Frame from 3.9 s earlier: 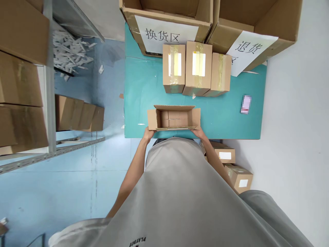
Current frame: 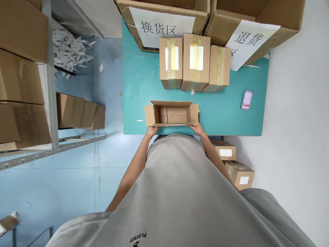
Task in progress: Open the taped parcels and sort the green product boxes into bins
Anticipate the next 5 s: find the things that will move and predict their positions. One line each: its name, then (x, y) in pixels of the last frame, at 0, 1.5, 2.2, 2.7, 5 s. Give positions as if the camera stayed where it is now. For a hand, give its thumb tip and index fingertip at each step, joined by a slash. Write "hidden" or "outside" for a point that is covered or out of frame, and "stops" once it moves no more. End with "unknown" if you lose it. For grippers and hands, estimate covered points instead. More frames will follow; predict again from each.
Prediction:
left hand: (162, 125)/(160, 121) (161, 120)/(159, 118) (164, 125)/(160, 117) (161, 121)/(159, 117) (165, 121)/(160, 112)
right hand: (186, 125)/(187, 122) (184, 120)/(184, 119) (181, 126)/(185, 115) (181, 125)/(184, 115) (184, 127)/(185, 120)

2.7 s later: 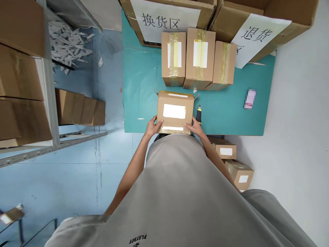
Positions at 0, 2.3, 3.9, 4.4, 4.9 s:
opened empty cardboard box: (175, 112) (175, 109) (201, 102) (192, 100) (185, 95)
left hand: (163, 120)/(161, 115) (167, 120)/(162, 110) (171, 135)/(172, 118) (160, 107)/(169, 108) (162, 120)/(164, 110)
right hand: (183, 124)/(186, 114) (185, 126)/(187, 119) (227, 117)/(226, 111) (211, 111)/(218, 102) (215, 108)/(213, 104)

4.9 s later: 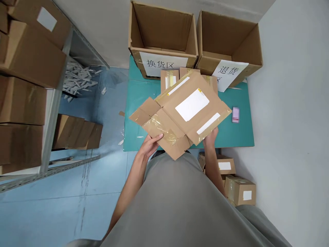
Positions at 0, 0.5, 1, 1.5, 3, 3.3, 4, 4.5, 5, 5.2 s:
opened empty cardboard box: (181, 113) (172, 122) (164, 135) (156, 134) (156, 214) (159, 229) (161, 232) (161, 232) hidden hidden
left hand: (163, 134)/(163, 126) (152, 134)/(153, 129) (143, 141)/(140, 138) (131, 144)/(127, 142) outside outside outside outside (129, 226)/(136, 224) (152, 206)/(152, 216)
right hand: (207, 122)/(204, 119) (201, 122)/(202, 119) (180, 139)/(179, 137) (170, 132)/(170, 130) (151, 246)/(148, 241) outside outside outside (129, 228)/(137, 220) (162, 213)/(166, 207)

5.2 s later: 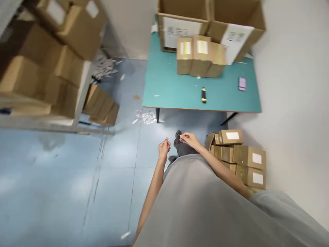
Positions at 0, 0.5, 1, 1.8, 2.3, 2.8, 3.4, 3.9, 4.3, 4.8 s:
narrow taped cardboard parcel: (217, 59) (217, 59) (217, 59) (215, 57) (216, 59) (207, 80) (180, 87) (181, 87) (182, 93) (182, 89)
left hand: (169, 135)/(169, 145) (210, 109)/(205, 117) (198, 94)/(197, 90) (204, 63)/(204, 63) (199, 75)/(196, 77) (178, 78)/(177, 77) (169, 94)/(167, 89) (170, 92)/(169, 92) (168, 91)/(169, 95) (171, 96)/(170, 96)
right hand: (179, 135)/(181, 139) (221, 116)/(216, 121) (211, 85)/(209, 88) (211, 61)/(220, 62) (212, 66)/(223, 63) (210, 89)/(219, 81) (190, 95)/(193, 82) (191, 87)/(191, 90) (195, 89)/(194, 94) (193, 94)/(193, 98)

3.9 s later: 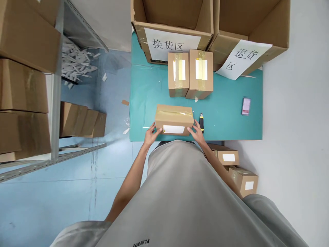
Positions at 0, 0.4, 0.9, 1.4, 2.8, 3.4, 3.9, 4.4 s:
narrow taped cardboard parcel: (174, 119) (176, 124) (176, 120) (175, 122) (173, 120) (171, 125) (185, 126) (186, 125)
left hand: (161, 129)/(160, 124) (159, 126)/(161, 128) (162, 133)/(161, 130) (156, 121)/(157, 124) (158, 133)/(157, 131) (154, 123)/(154, 123) (187, 127)/(184, 125) (192, 126)/(190, 126)
right hand: (187, 128)/(187, 124) (192, 123)/(190, 124) (189, 131)/(189, 131) (193, 120)/(191, 124) (187, 132)/(188, 134) (187, 122)/(188, 126) (202, 122)/(201, 126) (204, 123)/(202, 127)

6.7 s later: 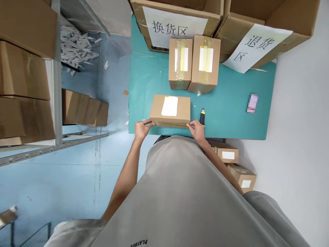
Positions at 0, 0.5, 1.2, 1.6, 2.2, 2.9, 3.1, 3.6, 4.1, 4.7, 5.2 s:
narrow taped cardboard parcel: (170, 110) (174, 117) (173, 111) (173, 111) (172, 117) (174, 112) stops
small taped parcel with white label: (180, 63) (180, 63) (180, 63) (180, 63) (180, 63) (187, 65) (196, 65) stops
large taped parcel with white label: (206, 63) (206, 63) (206, 63) (206, 63) (206, 63) (213, 66) (222, 66) (220, 64) stops
black and yellow utility knife: (203, 117) (203, 117) (203, 117) (203, 117) (203, 117) (203, 117) (203, 117) (204, 113) (170, 102) (142, 114) (145, 112)
left hand: (155, 123)/(154, 121) (160, 130)/(160, 128) (156, 98)/(153, 104) (158, 99)/(155, 102) (157, 116)/(153, 112) (182, 81)/(177, 75) (192, 80)/(186, 75) (155, 99)/(156, 99) (161, 113)/(159, 107) (160, 120)/(161, 109) (159, 120)/(161, 109)
right hand: (187, 124)/(189, 126) (187, 129)/(190, 131) (190, 101)/(193, 107) (188, 101)/(192, 109) (189, 117)/(189, 122) (210, 84)/(214, 83) (219, 82)/(223, 83) (198, 119)/(202, 117) (194, 105)/(194, 103) (164, 117)/(164, 113) (164, 115)/(165, 112)

